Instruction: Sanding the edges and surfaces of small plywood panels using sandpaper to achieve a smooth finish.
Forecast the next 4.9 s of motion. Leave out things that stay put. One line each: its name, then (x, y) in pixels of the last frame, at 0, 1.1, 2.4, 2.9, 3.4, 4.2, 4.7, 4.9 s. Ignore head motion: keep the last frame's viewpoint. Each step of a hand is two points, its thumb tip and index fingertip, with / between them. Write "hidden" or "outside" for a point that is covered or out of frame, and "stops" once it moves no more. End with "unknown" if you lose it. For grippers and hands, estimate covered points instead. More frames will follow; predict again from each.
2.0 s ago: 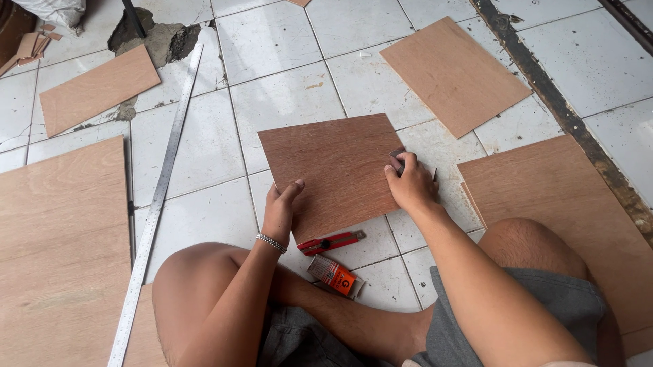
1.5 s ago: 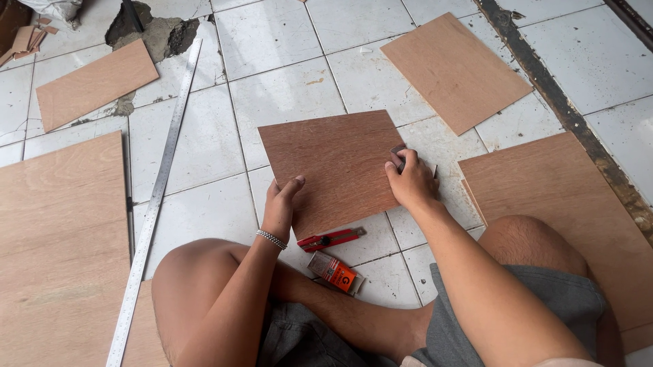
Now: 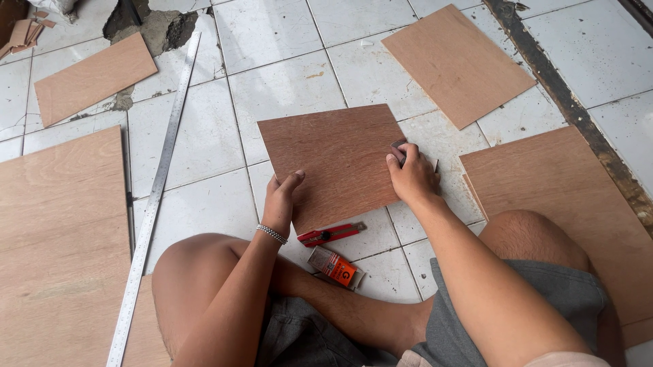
dark brown plywood panel: (339, 165) (337, 164) (335, 162) (334, 161) (333, 160) (336, 160) (328, 156) (312, 152)
folded piece of sandpaper: (402, 152) (320, 177) (323, 174) (396, 166) (415, 155) (375, 168) (371, 171) (350, 182)
left hand: (305, 174)/(302, 171) (255, 157)/(284, 156) (273, 159)/(283, 157) (282, 163)/(281, 160) (285, 164)/(280, 164) (298, 171)/(294, 168) (288, 168)/(285, 167) (277, 168)/(270, 168)
right hand: (391, 157)/(401, 151) (307, 195)/(305, 169) (293, 200)/(296, 167) (365, 160)/(378, 145) (388, 153)/(400, 141) (343, 174)/(345, 154) (343, 181)/(343, 162) (342, 211)/(327, 176)

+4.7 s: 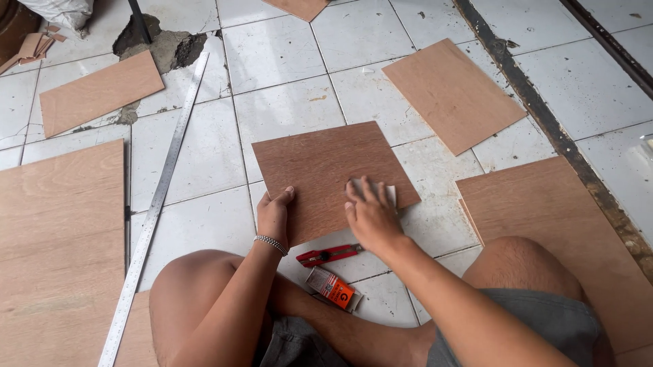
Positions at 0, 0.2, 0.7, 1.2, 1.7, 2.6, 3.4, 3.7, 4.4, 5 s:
dark brown plywood panel: (334, 179) (317, 175) (325, 176) (341, 184) (341, 178) (339, 171) (337, 169) (337, 169) (343, 168) (340, 163)
folded piece of sandpaper: (374, 195) (354, 205) (322, 214) (321, 204) (333, 177) (314, 128) (374, 126) (375, 128) (329, 115) (311, 106)
left hand: (294, 190)/(291, 189) (284, 189)/(275, 189) (286, 188)/(278, 187) (299, 191)/(296, 189) (289, 173)/(297, 186) (314, 183)/(305, 188) (307, 181)/(299, 183) stops
right hand: (348, 204)/(347, 185) (346, 233)/(332, 198) (304, 251)/(298, 215) (298, 233)/(296, 212) (306, 196)/(313, 174) (292, 149)/(292, 125) (350, 120)/(367, 114) (352, 132)/(365, 119) (320, 115)/(315, 114) (298, 127)/(290, 110)

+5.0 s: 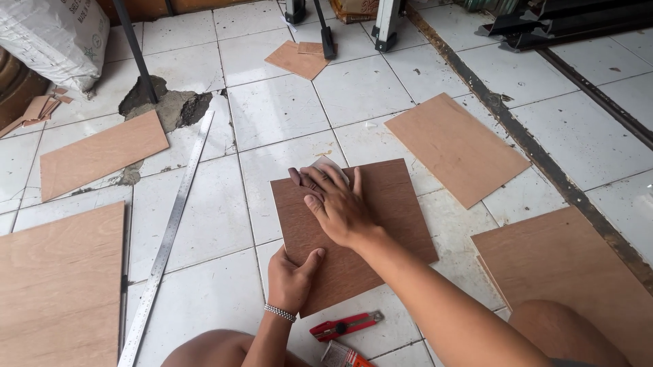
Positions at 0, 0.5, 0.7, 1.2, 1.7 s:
folded piece of sandpaper: (319, 172) (353, 173) (313, 173) (380, 183) (320, 222)
left hand: (320, 253)/(310, 254) (332, 251)/(320, 256) (334, 254)/(323, 258) (326, 251)/(315, 252) (285, 238)/(300, 236)
right hand: (308, 195)/(297, 176) (347, 170)/(350, 173) (305, 176)/(302, 175) (368, 183)/(384, 177) (316, 241)/(298, 225)

